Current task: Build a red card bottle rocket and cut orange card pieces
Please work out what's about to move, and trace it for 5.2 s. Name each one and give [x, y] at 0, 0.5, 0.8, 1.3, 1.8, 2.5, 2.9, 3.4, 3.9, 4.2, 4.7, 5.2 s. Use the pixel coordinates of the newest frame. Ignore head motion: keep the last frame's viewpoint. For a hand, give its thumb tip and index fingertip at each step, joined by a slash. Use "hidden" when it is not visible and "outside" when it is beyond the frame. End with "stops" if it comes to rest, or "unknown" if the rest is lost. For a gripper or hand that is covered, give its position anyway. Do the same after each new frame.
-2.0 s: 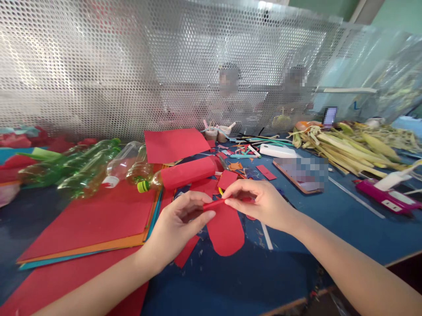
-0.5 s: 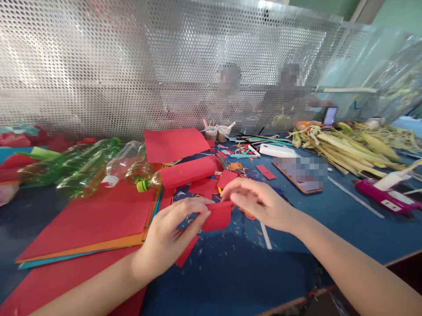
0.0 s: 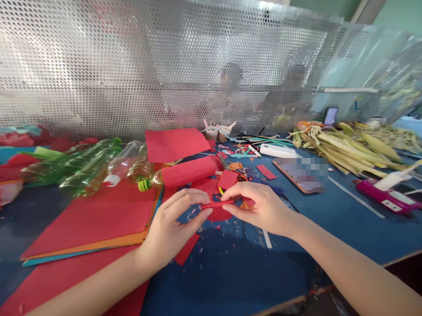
rounded red card fin: [216, 211] [216, 215] [216, 219] [217, 217] [214, 192] [219, 192] [217, 192] [218, 193] [208, 200] [198, 205] [183, 203] hidden
left hand: [208, 209]/[211, 206] [206, 222]/[219, 216] [202, 216]/[214, 210] [200, 201]/[209, 199] [206, 194]/[211, 201] [211, 202]/[212, 201] [207, 195]/[205, 196] [209, 198]/[206, 200] [198, 196]/[199, 187] [185, 198]/[191, 189] [167, 194]/[170, 201] [205, 209]/[205, 207]
right hand: [226, 207]/[223, 203] [221, 217]/[216, 220] [229, 207]/[217, 210] [231, 200]/[215, 196] [232, 200]/[213, 187] [228, 186]/[223, 175] [226, 192]/[222, 189] [227, 193]/[222, 186] [239, 176]/[234, 175] [233, 187]/[225, 187] [231, 196]/[224, 196] [233, 191]/[224, 192]

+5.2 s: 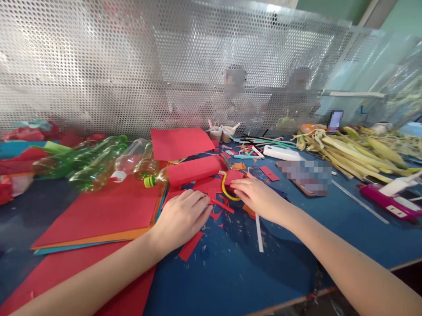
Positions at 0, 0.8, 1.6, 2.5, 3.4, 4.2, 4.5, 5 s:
rounded red card fin: hidden hidden hidden [204, 181] [216, 182] [212, 177] [214, 178] [213, 183]
narrow folded red card strip: [223, 205] [223, 205] [218, 203] [228, 181] [217, 201] [218, 197] [221, 199] [223, 198]
left hand: [209, 207]/[209, 205] [205, 203]/[204, 194] [205, 201]/[203, 190] [193, 180]/[197, 182] [212, 193]/[208, 193] [213, 195]/[211, 191] [213, 197]/[210, 186] [218, 203]/[216, 200]
right hand: [236, 190]/[227, 192] [240, 180]/[233, 170] [228, 213]/[222, 215] [234, 189]/[229, 183] [227, 198]/[223, 197] [230, 193]/[228, 193] stops

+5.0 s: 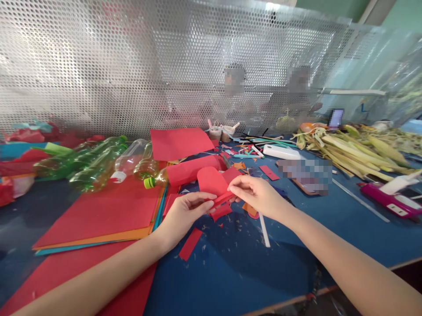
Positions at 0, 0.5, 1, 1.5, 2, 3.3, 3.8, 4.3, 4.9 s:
rounded red card fin: [212, 183] [213, 186] [201, 182] stops
narrow folded red card strip: [223, 197] [222, 197] [207, 182] [209, 188] stops
blue hot glue gun: [277, 190] [277, 190] [260, 181] [258, 163] [249, 175] [232, 201] [236, 197] [240, 191] [233, 199]
left hand: [217, 203]/[216, 200] [216, 202]/[215, 197] [205, 189]/[204, 189] [207, 192]/[204, 191] [204, 189]/[203, 192] stops
right hand: [230, 191]/[230, 194] [233, 186]/[231, 187] [265, 189]/[263, 186] [254, 170]/[259, 171] [243, 181]/[247, 197] [226, 211]/[236, 223] [231, 206]/[245, 220] [236, 200]/[245, 212] [228, 208]/[242, 220]

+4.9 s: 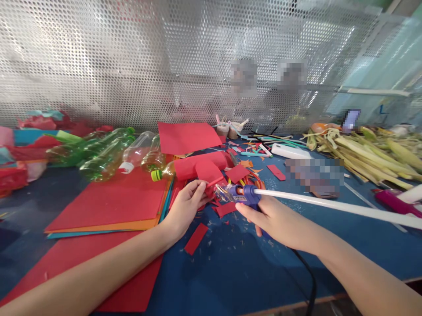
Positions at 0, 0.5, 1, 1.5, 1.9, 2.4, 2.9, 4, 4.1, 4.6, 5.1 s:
rounded red card fin: [210, 174] [209, 174] [209, 174] [209, 174] [209, 176] [213, 176] [221, 177] [222, 181] stops
narrow folded red card strip: [215, 181] [215, 181] [215, 181] [215, 181] [215, 183] [218, 184] [226, 192] [227, 198] stops
blue hot glue gun: [245, 196] [252, 187] [247, 192] [244, 194] [256, 180] [263, 177] hidden [262, 173] stops
left hand: [210, 182]/[211, 190] [209, 182]/[211, 188] [209, 181]/[210, 189] [209, 182]/[210, 189] [209, 182]/[211, 188] [213, 183]/[214, 189] [215, 190]/[220, 194] [214, 198]/[220, 196] [215, 197]/[220, 196] [222, 200]/[220, 198] [222, 200]/[218, 198]
right hand: [236, 205]/[249, 218] [245, 195]/[253, 209] [239, 201]/[248, 213] [236, 204]/[242, 213] [248, 187]/[258, 202] [266, 187]/[271, 184] [237, 196]/[233, 191] [240, 196]/[241, 196] [239, 196]/[242, 197] [239, 196]/[243, 197] [239, 191]/[240, 187]

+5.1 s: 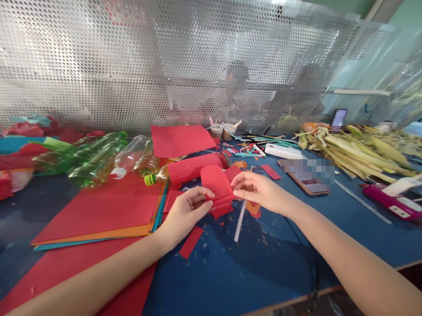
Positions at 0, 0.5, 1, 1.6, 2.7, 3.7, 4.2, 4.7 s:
rounded red card fin: [216, 183] [215, 181] [215, 181] [214, 180] [214, 180] [213, 181] [196, 169] [198, 168]
narrow folded red card strip: [223, 199] [223, 197] [221, 199] [221, 197] [220, 196] [220, 197] [206, 182] [207, 183]
blue hot glue gun: [254, 173] [254, 173] [254, 173] [254, 173] [254, 173] [254, 173] [258, 181] [265, 161]
left hand: [216, 202]/[212, 200] [218, 201]/[213, 198] [217, 199]/[210, 198] [219, 200]/[212, 202] [216, 198]/[208, 201] [211, 206]/[214, 205] [202, 190]/[198, 188] [202, 193]/[201, 189]
right hand: [233, 193]/[234, 188] [232, 193]/[237, 191] [230, 200]/[226, 199] [228, 197]/[228, 197] [230, 198]/[231, 197] [242, 178]/[241, 179] [260, 193]/[262, 190] [256, 170]/[255, 176]

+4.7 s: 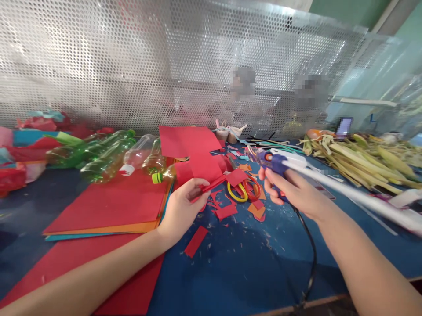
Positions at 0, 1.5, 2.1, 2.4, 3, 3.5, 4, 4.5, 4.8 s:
narrow folded red card strip: [214, 183] [211, 192] [212, 192] [212, 192] [215, 188] [216, 186] [216, 186] [213, 188] [213, 190]
blue hot glue gun: [274, 164] [252, 192] [251, 194] [253, 192] [258, 185] [260, 181] [260, 181] [252, 190] [249, 193]
right hand: [263, 173]/[262, 179] [243, 198]/[252, 221] [241, 204]/[254, 224] [244, 201]/[256, 222] [248, 192]/[263, 217] [251, 189]/[266, 214] [252, 189]/[266, 212] [243, 198]/[257, 219] [240, 202]/[255, 224]

